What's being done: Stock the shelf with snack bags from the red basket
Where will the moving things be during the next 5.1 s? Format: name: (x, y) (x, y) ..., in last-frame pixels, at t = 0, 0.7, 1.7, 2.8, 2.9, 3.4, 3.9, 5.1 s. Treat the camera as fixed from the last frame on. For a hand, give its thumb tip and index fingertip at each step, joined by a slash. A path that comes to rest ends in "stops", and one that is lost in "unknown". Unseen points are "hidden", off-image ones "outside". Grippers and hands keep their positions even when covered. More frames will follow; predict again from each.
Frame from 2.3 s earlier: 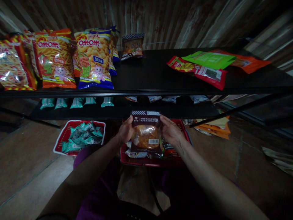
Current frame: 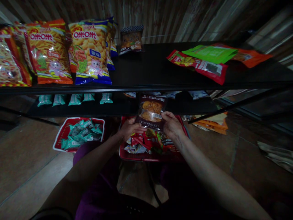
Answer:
left hand: (142, 129)/(143, 126) (149, 130)/(149, 131) (151, 129)/(149, 126) (153, 129)/(150, 127) (153, 129)/(150, 127) (151, 129)/(150, 126) (148, 136)/(150, 120) (142, 123)/(145, 122)
right hand: (162, 117)/(167, 119) (158, 117)/(163, 119) (159, 116)/(161, 118) (161, 115)/(164, 113) (161, 115)/(164, 113) (157, 118)/(158, 112) (160, 117)/(155, 112) (160, 118)/(153, 117)

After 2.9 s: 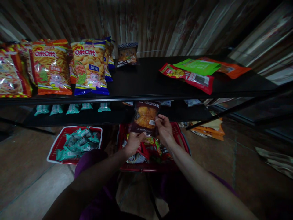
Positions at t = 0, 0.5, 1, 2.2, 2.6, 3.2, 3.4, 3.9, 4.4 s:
brown potato chip bag with checkered top: (145, 117) (145, 117) (147, 118) (148, 123) (143, 126) (142, 130) (143, 130) (143, 134) (156, 100)
left hand: (149, 137)/(147, 136) (148, 137)/(147, 134) (145, 144)/(146, 128) (138, 131)/(141, 130) unknown
right hand: (156, 123)/(160, 121) (153, 126)/(154, 120) (156, 125)/(151, 120) (156, 126)/(149, 125) (152, 130)/(148, 129) (150, 132)/(146, 131) (151, 131)/(147, 133) (153, 134)/(148, 138) (168, 101)/(159, 104)

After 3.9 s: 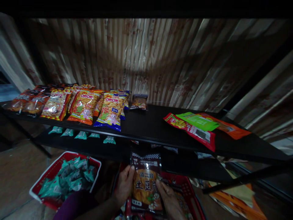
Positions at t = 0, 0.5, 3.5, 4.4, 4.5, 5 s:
brown potato chip bag with checkered top: (146, 183) (160, 148) (142, 104) stops
left hand: (135, 172)/(137, 179) (143, 154)/(145, 148) (140, 116)/(138, 111) (140, 117)/(138, 112) stops
right hand: (156, 185)/(150, 189) (171, 152)/(163, 152) unknown

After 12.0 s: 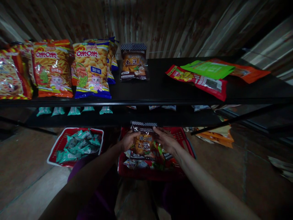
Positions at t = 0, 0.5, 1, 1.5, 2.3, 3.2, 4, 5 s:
brown potato chip bag with checkered top: (144, 142) (147, 137) (147, 137) (150, 137) (146, 136) (144, 128) (145, 129) (147, 124)
left hand: (141, 138)/(142, 137) (138, 128)/(143, 131) unknown
right hand: (154, 132)/(155, 133) (158, 128)/(158, 132) (160, 128)/(161, 128) (160, 129)/(162, 128) (159, 130)/(158, 132) (152, 146)/(155, 145) (155, 142)/(156, 143) (157, 142)/(159, 141)

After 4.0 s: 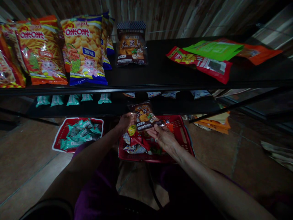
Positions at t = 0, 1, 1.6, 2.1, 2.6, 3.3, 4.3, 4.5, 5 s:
brown potato chip bag with checkered top: (144, 116) (145, 111) (145, 112) (144, 112) (144, 112) (142, 125) (140, 124) stops
left hand: (135, 119)/(137, 119) (137, 125)/(138, 117) (137, 126)/(138, 117) (136, 123)/(136, 117) (133, 120)/(132, 117) (130, 112)/(132, 112) (126, 109)/(126, 111) stops
right hand: (153, 128)/(155, 128) (155, 128)/(157, 127) (155, 128)/(157, 128) (157, 127)/(158, 126) (159, 127)/(159, 124) (162, 130)/(163, 127) (163, 128)/(164, 129) (163, 128)/(165, 130) (162, 126)/(164, 128)

